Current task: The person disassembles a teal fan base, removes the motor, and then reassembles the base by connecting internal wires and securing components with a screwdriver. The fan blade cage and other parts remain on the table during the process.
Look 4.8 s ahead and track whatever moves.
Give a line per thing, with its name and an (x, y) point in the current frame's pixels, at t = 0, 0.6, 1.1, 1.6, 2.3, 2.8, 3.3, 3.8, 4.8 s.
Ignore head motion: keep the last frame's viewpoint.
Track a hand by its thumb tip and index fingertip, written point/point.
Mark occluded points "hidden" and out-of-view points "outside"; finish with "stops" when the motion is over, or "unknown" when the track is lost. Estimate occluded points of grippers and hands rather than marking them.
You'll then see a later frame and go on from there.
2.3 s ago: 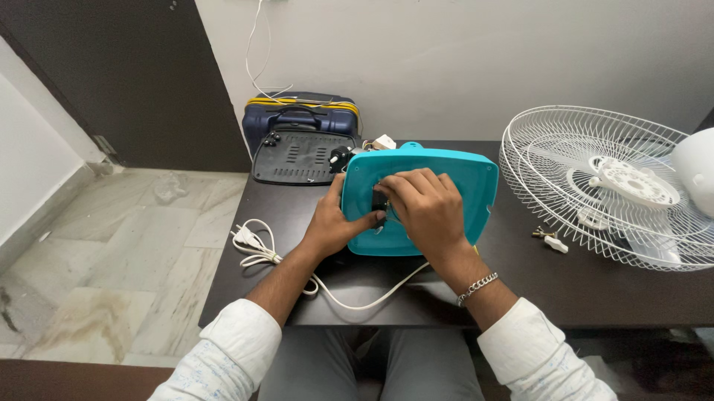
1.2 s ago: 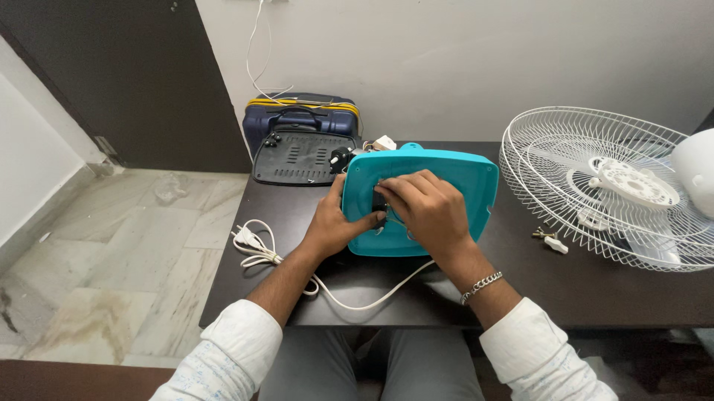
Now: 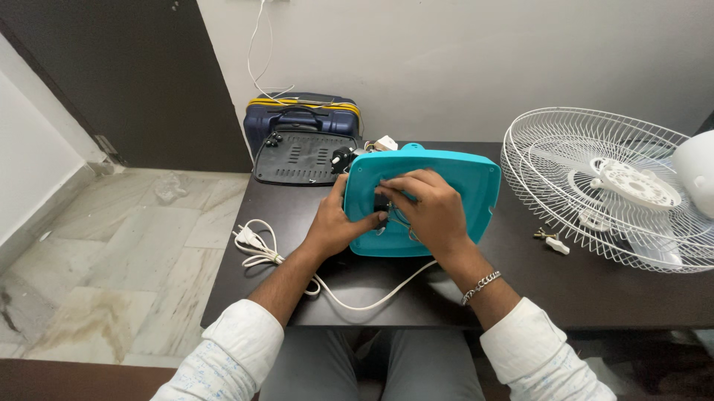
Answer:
right hand: (382, 193)/(387, 184) (387, 192)/(386, 183) (381, 190)/(390, 187) (388, 191)/(386, 184) (382, 192)/(389, 186) (384, 194)/(385, 185) (390, 192)/(383, 185) (385, 193)/(397, 189) (510, 265)/(489, 294)

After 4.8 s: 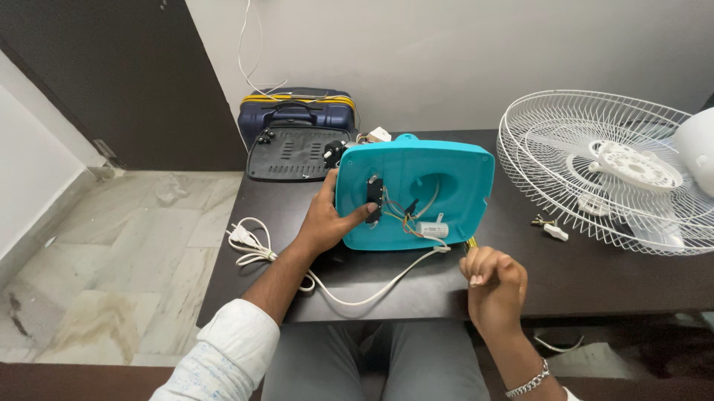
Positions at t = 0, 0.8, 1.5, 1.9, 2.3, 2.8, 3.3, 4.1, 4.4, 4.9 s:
yellow-handled screwdriver: (471, 243) (470, 245) (512, 231) (500, 225) (402, 217) (387, 241) (402, 218) (392, 218) (394, 220) (398, 221)
right hand: (506, 255)/(486, 285) (469, 250)/(499, 245) (528, 228)/(529, 220) (488, 216)/(501, 204) (399, 225)/(410, 209) (377, 244)/(380, 231) (386, 209)/(396, 205) (376, 213)/(382, 203) (379, 209)/(384, 201) (389, 211)/(389, 202)

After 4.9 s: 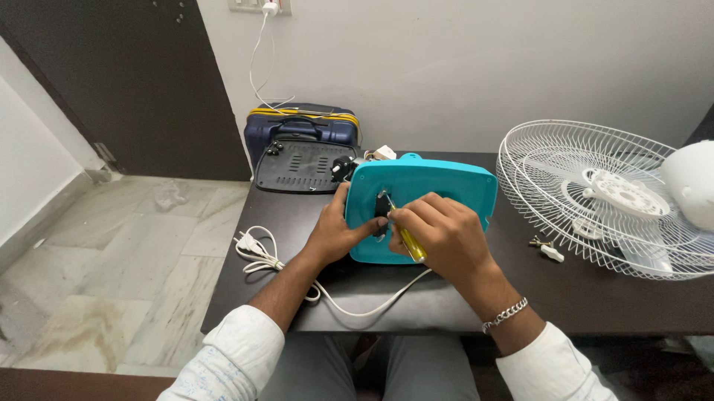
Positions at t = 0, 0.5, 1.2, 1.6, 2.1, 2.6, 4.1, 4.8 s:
yellow-handled screwdriver: (405, 234) (405, 233) (404, 233) (403, 231) (401, 220) (417, 219) (390, 212) (387, 218)
right hand: (396, 224)/(397, 216) (394, 225)/(396, 217) (392, 228)/(396, 217) (392, 229)/(396, 215) (387, 217)/(405, 213) (399, 225)/(415, 213) (382, 242)/(379, 220) (381, 249)/(363, 240)

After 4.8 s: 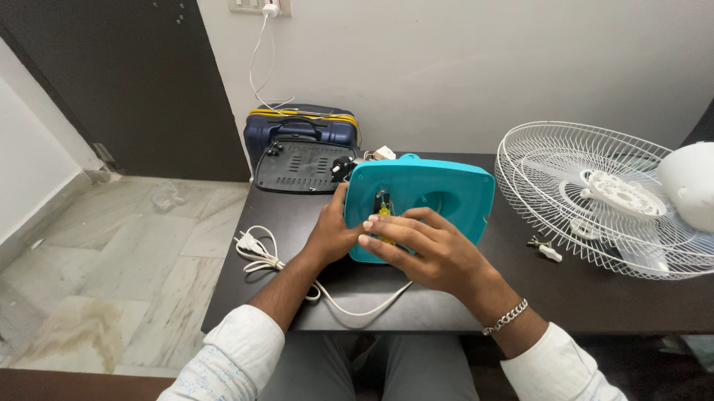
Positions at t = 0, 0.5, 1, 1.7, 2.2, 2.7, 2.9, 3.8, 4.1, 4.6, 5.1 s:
right hand: (379, 248)/(361, 238) (383, 254)/(358, 248) (384, 259)/(357, 253) (385, 258)/(361, 249) (391, 239)/(373, 230) (386, 248)/(370, 245) (389, 243)/(374, 237) (393, 246)/(381, 237) (383, 239)/(371, 234) (393, 240)/(379, 235) (395, 235)/(380, 223)

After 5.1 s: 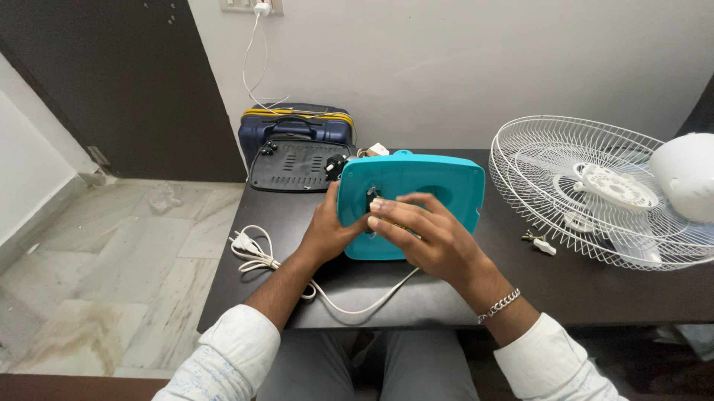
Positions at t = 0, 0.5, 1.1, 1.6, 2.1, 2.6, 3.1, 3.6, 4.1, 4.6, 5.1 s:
yellow-handled screwdriver: (380, 206) (378, 204) (378, 219) (378, 215) (391, 220) (384, 214) (384, 208) (380, 219) (379, 212) (383, 224) (381, 215)
right hand: (388, 231)/(372, 220) (379, 233)/(368, 218) (369, 241)/(361, 233) (376, 248)/(360, 243) (378, 230)/(370, 223) (376, 232)/(368, 227) (387, 238)/(376, 229) (367, 238)/(357, 230) (379, 243)/(367, 239) (374, 236)/(361, 235) (376, 247)/(371, 247)

